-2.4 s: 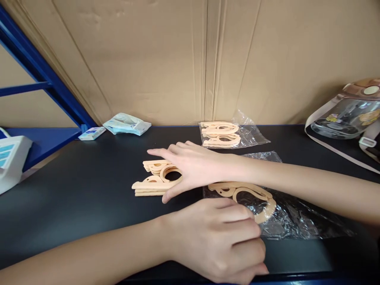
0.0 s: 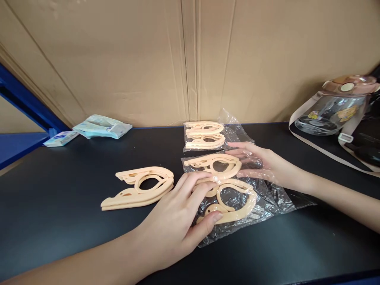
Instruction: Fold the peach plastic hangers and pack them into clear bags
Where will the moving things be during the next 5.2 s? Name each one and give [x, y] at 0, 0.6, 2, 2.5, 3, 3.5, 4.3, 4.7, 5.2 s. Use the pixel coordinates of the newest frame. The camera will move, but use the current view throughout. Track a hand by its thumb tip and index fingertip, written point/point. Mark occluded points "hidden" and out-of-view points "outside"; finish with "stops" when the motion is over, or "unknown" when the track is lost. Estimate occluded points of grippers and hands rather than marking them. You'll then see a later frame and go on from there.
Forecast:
peach folding hanger: [144, 184] [144, 184] [144, 184] [144, 184] [146, 182] [173, 181] [231, 179] [233, 191] [232, 188]
peach folding hanger: [229, 201] [230, 205] [234, 207] stops
clear plastic bag: [240, 192] [241, 193] [240, 192] [240, 193] [240, 192] [240, 193] [251, 192] stops
left hand: [215, 210]/[220, 188] [219, 221]/[219, 191] [200, 190]/[213, 175] [210, 201]/[220, 176] [146, 189]/[149, 152] unknown
right hand: [238, 174]/[227, 146] [233, 178]/[227, 150] [234, 177]/[228, 147] [236, 180]/[229, 145] [266, 147]/[257, 127] [268, 147]/[257, 130] [248, 210]/[241, 155] [265, 174]/[256, 145] [241, 207]/[226, 172]

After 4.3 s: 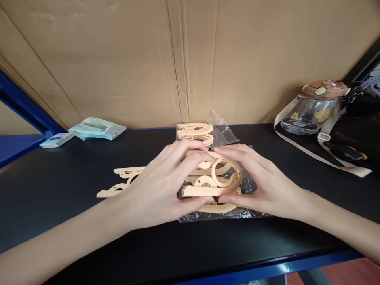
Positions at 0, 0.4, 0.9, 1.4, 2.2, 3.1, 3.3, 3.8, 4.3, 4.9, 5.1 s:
peach folding hanger: [214, 175] [218, 187] [216, 184] [222, 188] [220, 193] [246, 160] [268, 138] [265, 159] [265, 174] [258, 175] [253, 180]
clear plastic bag: [230, 194] [230, 194] [230, 194] [230, 194] [224, 184] [225, 189] [224, 187] stops
left hand: [208, 190]/[215, 160] [207, 199]/[211, 167] [207, 199]/[208, 167] [204, 202]/[209, 170] [196, 180]/[208, 170] [192, 181]/[203, 174] [191, 184]/[203, 173] [192, 182]/[202, 173] [198, 186]/[202, 174] stops
right hand: [221, 199]/[213, 152] [239, 168]/[233, 144] [220, 199]/[207, 169] [227, 207]/[211, 166] [226, 213]/[207, 168] [246, 178]/[234, 143] [263, 146]/[261, 121] [265, 164]/[249, 143] [268, 186]/[244, 156] [266, 190]/[240, 152] [262, 195]/[235, 157]

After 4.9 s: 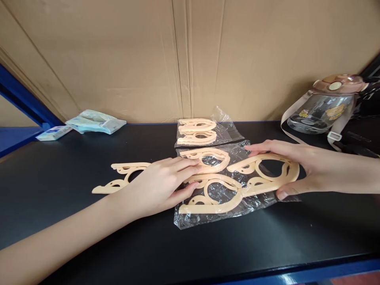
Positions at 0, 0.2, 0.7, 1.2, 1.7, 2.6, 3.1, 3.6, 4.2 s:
peach folding hanger: [266, 174] [260, 180] [249, 187] [237, 192] [222, 194] [213, 194] stops
peach folding hanger: [125, 177] [125, 177] [125, 177] [125, 177] [125, 177] [125, 177] [125, 177] [125, 177] [138, 177]
left hand: [197, 182]/[203, 170] [199, 184]/[204, 171] [202, 195]/[202, 171] [202, 232]/[207, 172] [201, 230]/[208, 171] [201, 219]/[207, 171] [200, 213]/[206, 169] [202, 217]/[205, 169] [140, 196]/[160, 152]
right hand: [273, 191]/[246, 150] [269, 196]/[239, 154] [269, 198]/[235, 157] [264, 197]/[232, 156] [255, 195]/[226, 157] [244, 210]/[218, 164] [241, 205]/[218, 166] [240, 199]/[220, 162] [251, 166]/[236, 139]

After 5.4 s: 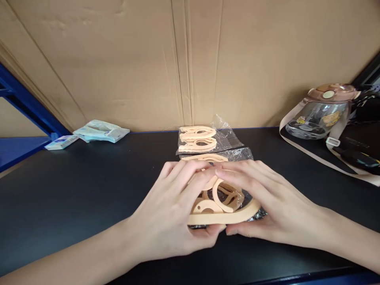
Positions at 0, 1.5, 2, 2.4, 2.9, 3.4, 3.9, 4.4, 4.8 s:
peach folding hanger: [205, 159] [205, 159] [205, 159] [205, 159] [202, 167] stops
peach folding hanger: [215, 201] [215, 201] [215, 201] [215, 201] [202, 214] [205, 215] [208, 216] [205, 211] [202, 207]
peach folding hanger: [222, 199] [240, 177] [219, 178] [216, 180] [207, 188] [202, 185] stops
clear plastic bag: [229, 178] [231, 193] [230, 192] [229, 192] [221, 203] [220, 206] [207, 200] [202, 197] [200, 195]
left hand: [213, 213]/[222, 175] [206, 208]/[208, 168] [207, 207]/[218, 180] [206, 207]/[219, 179] [213, 211]/[217, 190] [236, 276]/[243, 222] [220, 228]/[238, 201] [219, 221]/[228, 231] [226, 239]/[228, 223]
right hand: [230, 232]/[214, 172] [256, 197]/[234, 160] [240, 188]/[227, 154] [242, 180]/[230, 154] [254, 161]/[248, 163] [242, 160]/[242, 162] [218, 161]/[222, 161] [214, 160]/[214, 155] [213, 159]/[218, 164]

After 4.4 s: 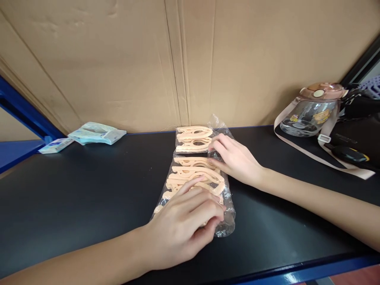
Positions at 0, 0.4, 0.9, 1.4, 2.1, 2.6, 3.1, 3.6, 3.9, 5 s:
peach folding hanger: [197, 165] [197, 165] [195, 165] [215, 164] [272, 156] [257, 112] hidden hidden hidden hidden
peach folding hanger: [201, 207] [199, 203] [196, 199] [232, 202] [284, 206] [257, 148] hidden hidden hidden hidden
peach folding hanger: [199, 184] [199, 184] [195, 184] [220, 185] [287, 188] [265, 131] [218, 132] [190, 133] [191, 131] [195, 131]
clear plastic bag: [199, 195] [197, 193] [195, 193] [222, 190] [290, 196] [264, 139] [220, 136] [191, 135] [192, 134] [196, 134]
clear bag of peach hangers: [199, 139] [199, 139] [199, 139] [199, 139] [201, 139] [194, 137] [188, 149] [193, 149] stops
left hand: [215, 217]/[224, 226] [222, 234]/[224, 218] [211, 221]/[213, 228] [256, 234]/[251, 231] [215, 122]/[219, 130] [206, 140]/[211, 136] [205, 167]/[206, 148] [175, 151]/[173, 135] [182, 151]/[178, 138] [203, 187]/[201, 165]
right hand: [210, 158]/[210, 153] [209, 158]/[215, 162] [207, 160]/[213, 169] [226, 167]/[220, 158] [293, 161]/[280, 146] [274, 111]/[265, 107] unknown

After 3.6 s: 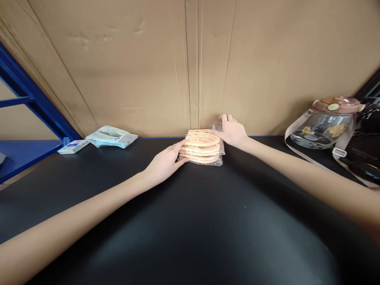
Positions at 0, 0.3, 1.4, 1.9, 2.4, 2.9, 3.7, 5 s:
peach folding hanger: [202, 140] [203, 139] [209, 140] [209, 140] [209, 140] [209, 140] [207, 139] [217, 194]
clear plastic bag: [202, 142] [204, 141] [210, 142] [210, 142] [210, 142] [210, 142] [209, 141] [220, 204]
left hand: [187, 158]/[185, 142] [194, 158]/[190, 145] [217, 197]/[213, 174] unknown
right hand: [208, 130]/[217, 120] [209, 133]/[211, 135] [225, 192]/[212, 170] [223, 195]/[215, 170] [223, 194]/[214, 171] [223, 194]/[214, 171] [231, 136]/[229, 138] [240, 196]/[225, 164]

